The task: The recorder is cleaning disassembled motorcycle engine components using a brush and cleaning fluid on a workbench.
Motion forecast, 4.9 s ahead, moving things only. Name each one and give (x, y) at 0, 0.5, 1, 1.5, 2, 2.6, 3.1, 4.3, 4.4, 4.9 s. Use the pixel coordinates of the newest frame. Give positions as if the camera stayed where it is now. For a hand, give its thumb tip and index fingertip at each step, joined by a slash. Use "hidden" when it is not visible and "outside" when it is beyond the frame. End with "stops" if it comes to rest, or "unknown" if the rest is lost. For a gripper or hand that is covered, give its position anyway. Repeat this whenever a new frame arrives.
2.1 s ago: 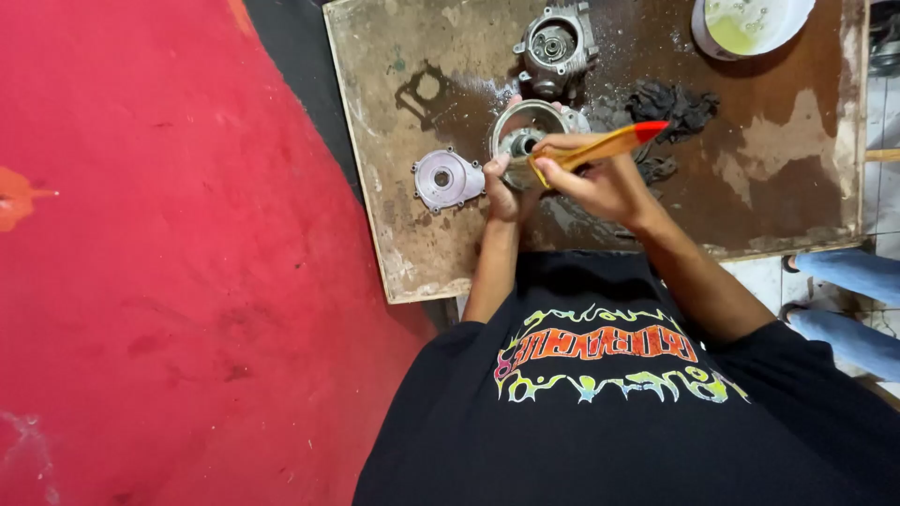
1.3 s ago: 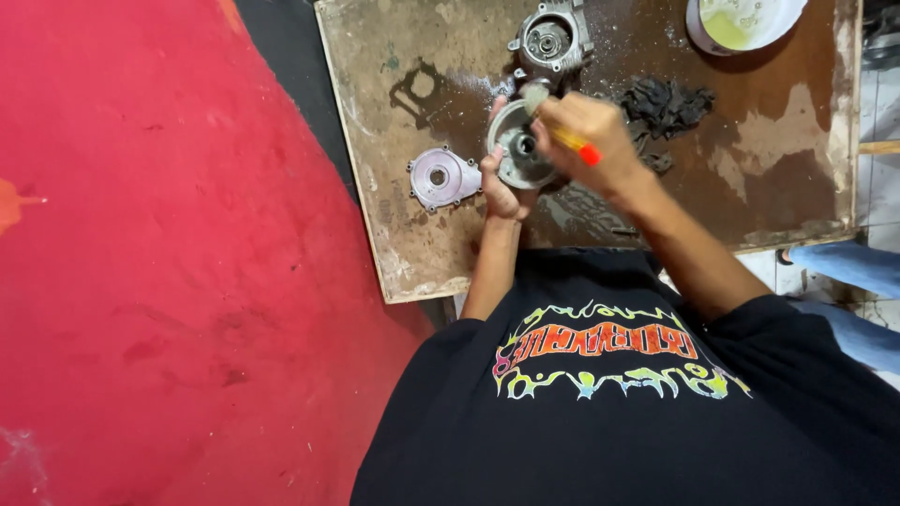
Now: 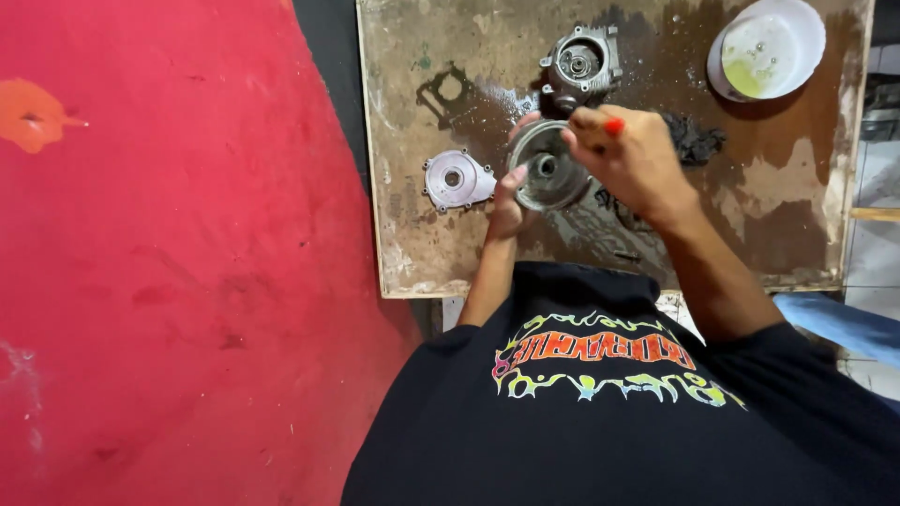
round metal flywheel rotor: (548, 166) (545, 165) (547, 167) (541, 161) (527, 153) (532, 162) (527, 164) (562, 162) (569, 160) (549, 167)
yellow paintbrush with red tip: (593, 124) (611, 160) (637, 165) (650, 164) (673, 176) (663, 128) (614, 200) (632, 157) (637, 162) (593, 179)
left hand: (522, 168)/(537, 114) (520, 169)/(529, 118) (525, 171)/(529, 116) (514, 169)/(527, 143) (516, 158)/(529, 140) (523, 162)/(519, 133) (544, 169)/(546, 136) (529, 145)/(537, 122) (553, 164)/(549, 124) (517, 165)/(549, 152)
right hand: (565, 138)/(579, 130) (573, 144)/(583, 134) (587, 151)/(587, 142) (589, 153)/(596, 140) (608, 154)/(604, 142) (575, 136)/(571, 124) (559, 201)/(553, 190) (604, 137)/(601, 117) (614, 136)/(607, 116) (563, 163)/(569, 140)

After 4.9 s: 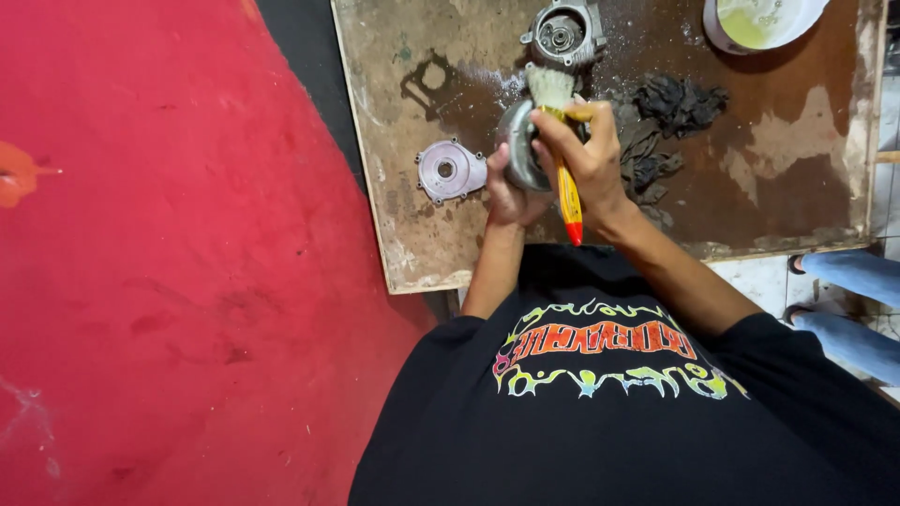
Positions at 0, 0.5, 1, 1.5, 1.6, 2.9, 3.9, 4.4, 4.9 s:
round metal flywheel rotor: (530, 145) (524, 150) (522, 156) (483, 149) (481, 152) (471, 211) (461, 249) (552, 153) (547, 134)
yellow paintbrush with red tip: (561, 157) (632, 124) (643, 58) (661, 175) (658, 189) (679, 197) stops
grey-brown cleaning rag: (644, 157) (644, 157) (644, 157) (644, 157) (644, 157) (771, 120) outside (723, 96) (625, 110)
left hand: (500, 147)/(533, 128) (497, 167)/(526, 117) (494, 152)/(511, 130) (458, 153)/(466, 131) (457, 155)/(464, 132) (439, 206)/(458, 185) (428, 248)/(442, 224) (525, 153)/(536, 135) (540, 138)/(549, 122)
right hand: (541, 140)/(542, 115) (592, 112)/(587, 103) (597, 56)/(588, 54) (628, 185)/(634, 185) (627, 199)/(634, 197) (723, 140)/(707, 142) (851, 87)/(800, 64) (623, 163)/(648, 93) (574, 119)/(564, 108)

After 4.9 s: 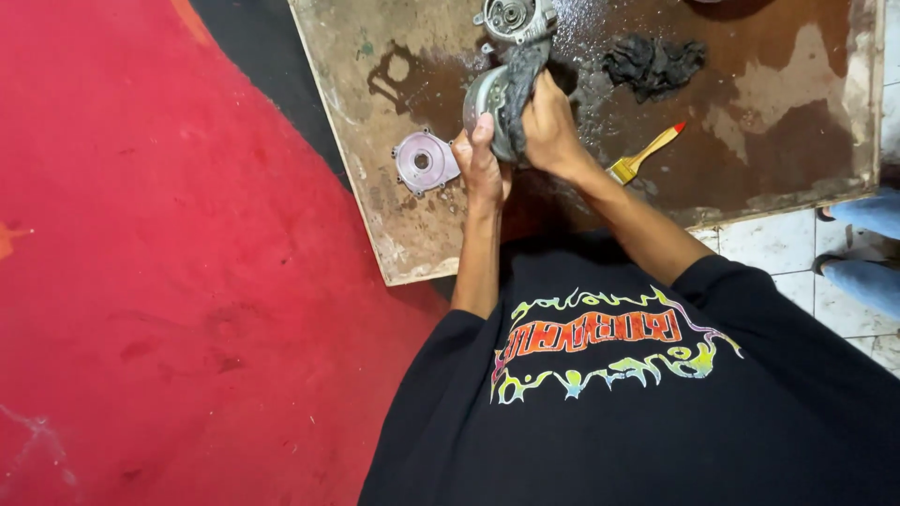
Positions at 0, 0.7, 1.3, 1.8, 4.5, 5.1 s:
round metal flywheel rotor: (492, 112) (483, 141) (477, 153) (468, 153) (447, 161) (446, 164)
grey-brown cleaning rag: (522, 91) (634, 82) (692, 129) (721, 73) hidden hidden
left hand: (484, 118)/(494, 99) (446, 147)/(462, 121) (445, 155)/(460, 129) (435, 156)/(447, 129) (416, 165)/(426, 131) (412, 171)/(422, 131)
right hand: (519, 93)/(509, 82) (628, 74)/(633, 60) (695, 139)/(694, 115) (759, 52)/(741, 41) unknown

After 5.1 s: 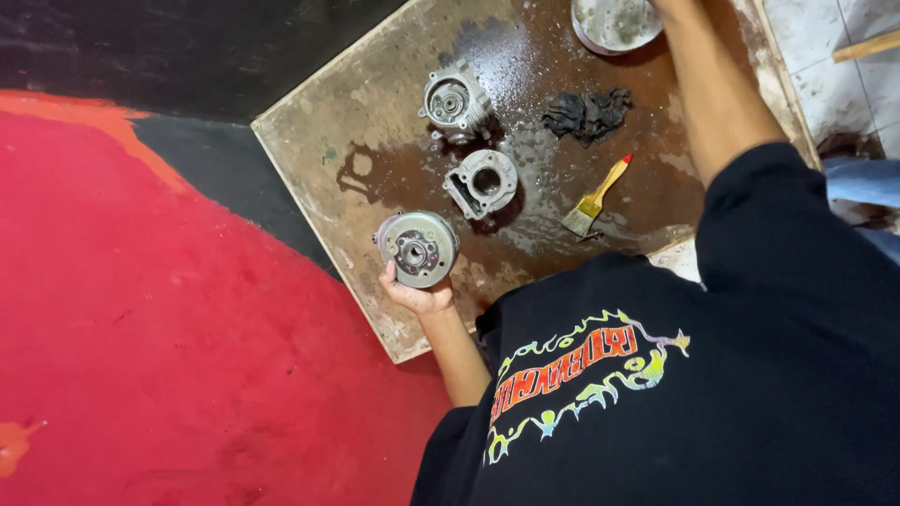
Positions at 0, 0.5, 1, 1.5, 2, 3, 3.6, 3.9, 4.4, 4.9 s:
round metal flywheel rotor: (418, 250) (415, 249) (445, 249) (445, 246) (452, 239) (455, 219) (441, 229) (449, 225) (425, 229) (423, 231)
grey-brown cleaning rag: hidden (621, 43) (671, 68) (649, 126) (655, 125) (464, 213) (476, 203) (452, 195) (447, 235) (453, 252)
left hand: (387, 264)/(390, 226) (388, 265)/(392, 232) (412, 257)/(418, 226) (416, 257)/(425, 227) (421, 251)/(433, 220) (422, 223)/(447, 205) (410, 242)/(420, 211) (410, 228)/(424, 204) (383, 239)/(413, 206) (381, 241)/(414, 215)

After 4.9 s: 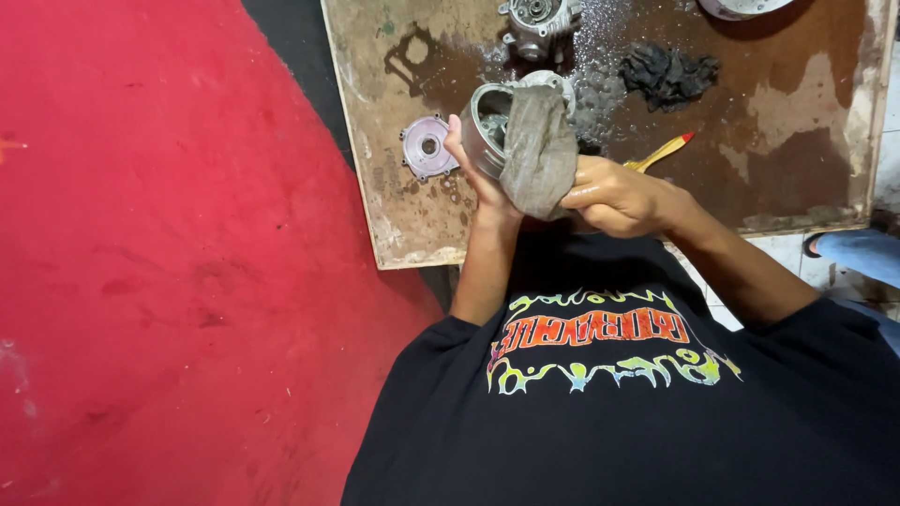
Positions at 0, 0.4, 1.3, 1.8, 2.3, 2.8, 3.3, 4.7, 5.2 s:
round metal flywheel rotor: (498, 128) (496, 132) (518, 136) (524, 155) (532, 145) (538, 137) (521, 150) (541, 160) (537, 134)
grey-brown cleaning rag: (539, 152) (537, 148) (555, 184) (566, 155) (558, 175) (566, 173) (577, 164) stops
left hand: (449, 123)/(496, 106) (451, 133)/(481, 94) (462, 125)/(497, 102) (543, 149)/(537, 116) (497, 127)/(509, 109) (485, 106)/(538, 109) (451, 116)/(509, 117) (508, 98)/(528, 118) (488, 94)/(519, 101)
right hand: (579, 208)/(562, 205) (522, 192)/(514, 175) (531, 178)/(543, 154) (556, 151)/(538, 126) (536, 174)/(533, 143) (562, 165)/(562, 161) (565, 187)/(589, 165) (585, 101)/(562, 123) (586, 83)/(562, 125)

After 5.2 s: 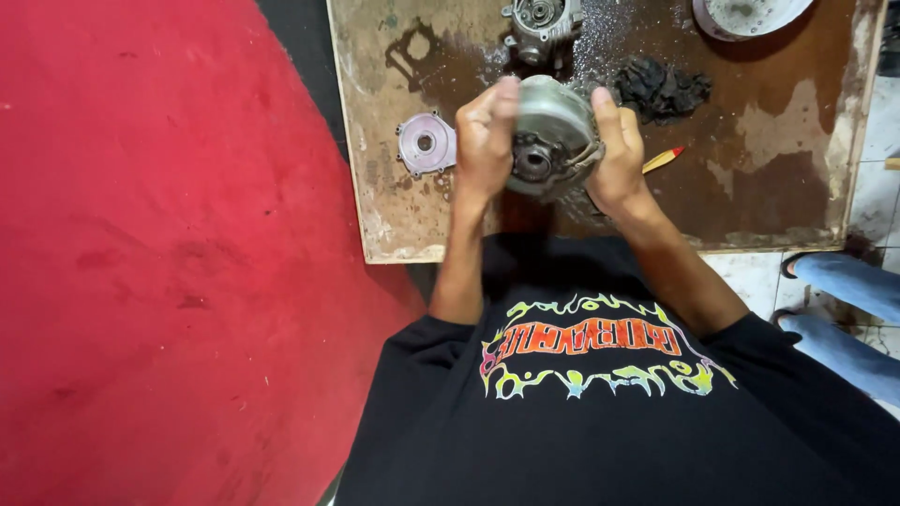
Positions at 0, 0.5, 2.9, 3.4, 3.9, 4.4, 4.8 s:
round metal flywheel rotor: (546, 136) (532, 122) (393, 175) stops
grey-brown cleaning rag: (581, 169) (586, 161) (689, 168) (691, 169) (694, 169) (717, 143) (566, 124)
left hand: (508, 90)/(535, 101) (462, 85)/(489, 119) (431, 166)/(430, 150) (599, 160)/(582, 113) (582, 145)/(584, 135) (588, 159)/(582, 128) (565, 159)/(541, 120)
right hand: (602, 89)/(574, 128) (602, 99)/(572, 116) (737, 151)/(704, 139) unknown

